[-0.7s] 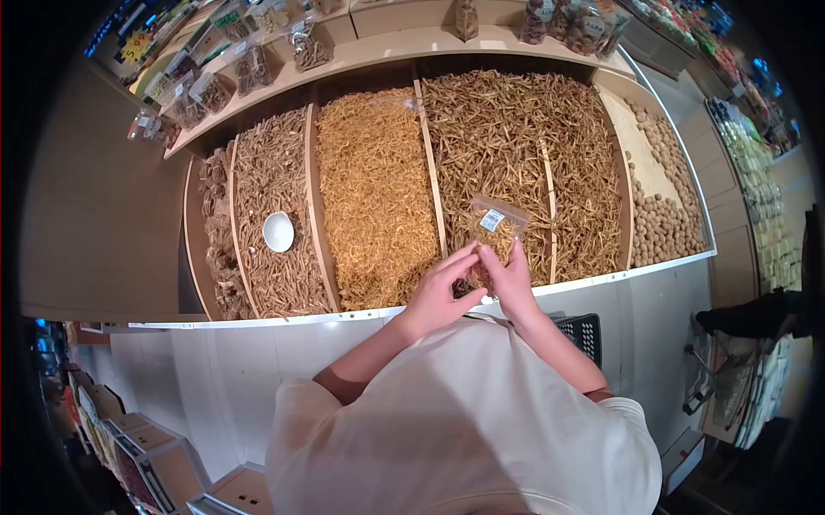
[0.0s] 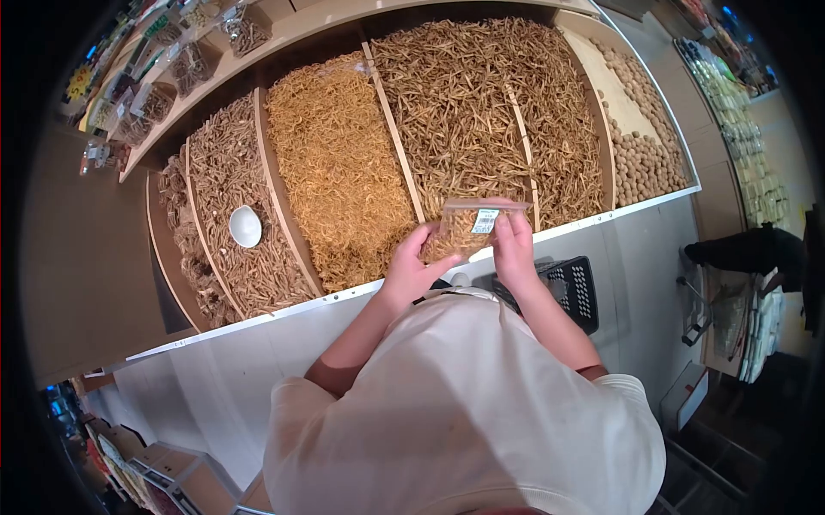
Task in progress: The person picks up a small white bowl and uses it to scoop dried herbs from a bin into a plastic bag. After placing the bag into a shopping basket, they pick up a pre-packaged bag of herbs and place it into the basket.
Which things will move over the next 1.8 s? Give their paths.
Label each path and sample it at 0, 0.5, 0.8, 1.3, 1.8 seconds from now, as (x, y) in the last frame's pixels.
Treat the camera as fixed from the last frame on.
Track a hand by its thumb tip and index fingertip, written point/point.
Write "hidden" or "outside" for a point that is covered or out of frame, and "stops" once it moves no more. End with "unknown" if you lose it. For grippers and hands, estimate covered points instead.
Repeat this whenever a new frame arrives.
clear zip bag of yellow dried herbs with label: (469, 229) (465, 247) (507, 272) (587, 334) (569, 307)
left hand: (458, 259)/(445, 226) (448, 267)/(454, 261) (482, 279)/(490, 268) (500, 300)/(502, 294) (482, 323)/(480, 320)
right hand: (495, 215)/(485, 201) (491, 236)/(483, 230) (510, 278)/(519, 259) (594, 336)/(601, 336) (574, 310)/(574, 312)

